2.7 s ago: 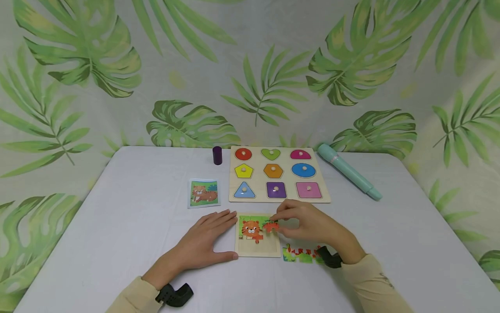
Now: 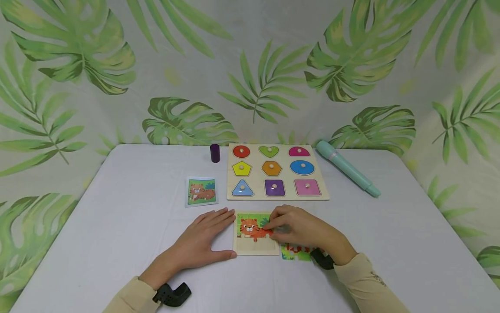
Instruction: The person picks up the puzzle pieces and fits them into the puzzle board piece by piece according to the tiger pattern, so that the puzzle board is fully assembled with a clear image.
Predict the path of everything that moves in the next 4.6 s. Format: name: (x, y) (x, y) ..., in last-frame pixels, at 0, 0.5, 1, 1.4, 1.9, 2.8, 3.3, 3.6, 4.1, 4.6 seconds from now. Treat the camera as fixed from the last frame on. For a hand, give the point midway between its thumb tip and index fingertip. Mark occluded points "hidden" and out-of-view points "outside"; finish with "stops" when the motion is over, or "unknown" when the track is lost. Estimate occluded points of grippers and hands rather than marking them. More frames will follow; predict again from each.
right hand: (270, 233) (269, 233) (270, 233) (271, 233) (275, 232) (283, 242) (287, 246) stops

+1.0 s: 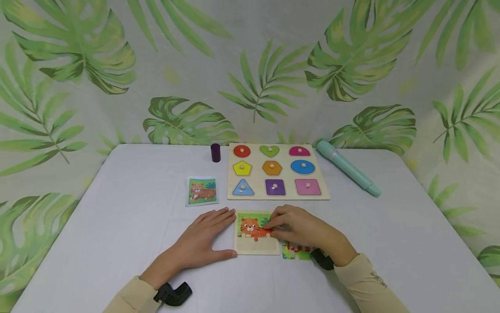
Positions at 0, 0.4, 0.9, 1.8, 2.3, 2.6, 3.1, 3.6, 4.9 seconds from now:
green foliage corner puzzle piece: (288, 252) (288, 252) (288, 252) (288, 252) (288, 252) (288, 252) (287, 250) (286, 248) (285, 242)
right hand: (271, 233) (271, 232) (275, 232) (283, 242) (287, 246) (287, 249) (287, 249) (287, 248) (288, 243)

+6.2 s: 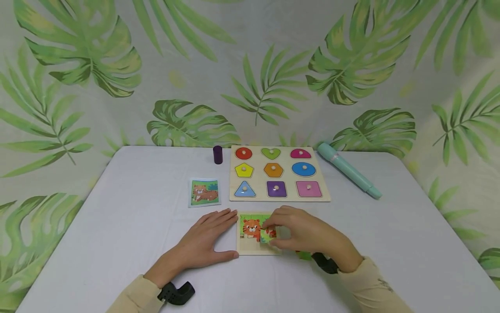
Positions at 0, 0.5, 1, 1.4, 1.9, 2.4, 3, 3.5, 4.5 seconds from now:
green foliage corner puzzle piece: (266, 236) (258, 238) (251, 242) (248, 244) stops
right hand: (269, 236) (261, 239) (255, 242) (252, 245) (249, 245) (250, 245) (248, 246) (249, 245) (263, 241)

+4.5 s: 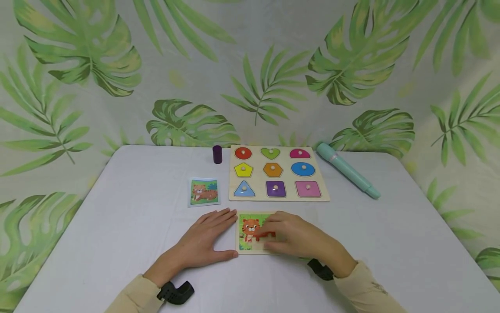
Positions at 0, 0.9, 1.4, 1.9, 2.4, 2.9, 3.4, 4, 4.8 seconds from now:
tiger-paw and grass edge puzzle piece: (304, 255) (304, 255) (304, 255) (304, 255) (304, 255) (303, 250) (302, 248) (301, 247) (300, 244)
right hand: (263, 241) (284, 240) (292, 242) (298, 244) (303, 250) (304, 250) (304, 248) (304, 248) (304, 243)

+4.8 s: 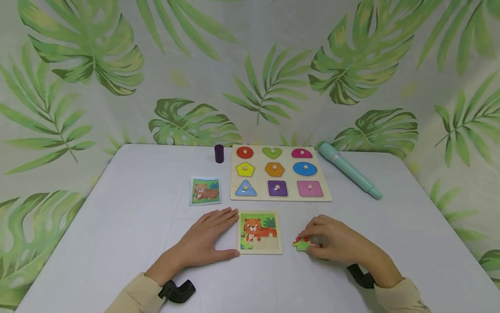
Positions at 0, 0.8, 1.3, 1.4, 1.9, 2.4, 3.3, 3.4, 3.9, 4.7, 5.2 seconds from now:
tiger-paw and grass edge puzzle piece: (302, 244) (292, 237) (284, 234) (282, 234) (274, 235) (267, 238) (259, 243) stops
right hand: (306, 243) (295, 236) (288, 233) (286, 233) (278, 234) (271, 237) (264, 243) stops

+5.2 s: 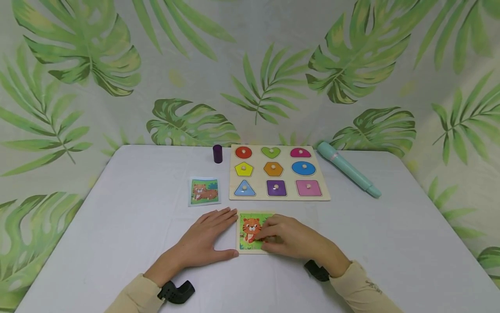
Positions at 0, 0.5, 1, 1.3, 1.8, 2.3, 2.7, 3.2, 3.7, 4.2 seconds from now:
right hand: (261, 244) (271, 240) (286, 240) (294, 239) (304, 241) (312, 245) (317, 250) stops

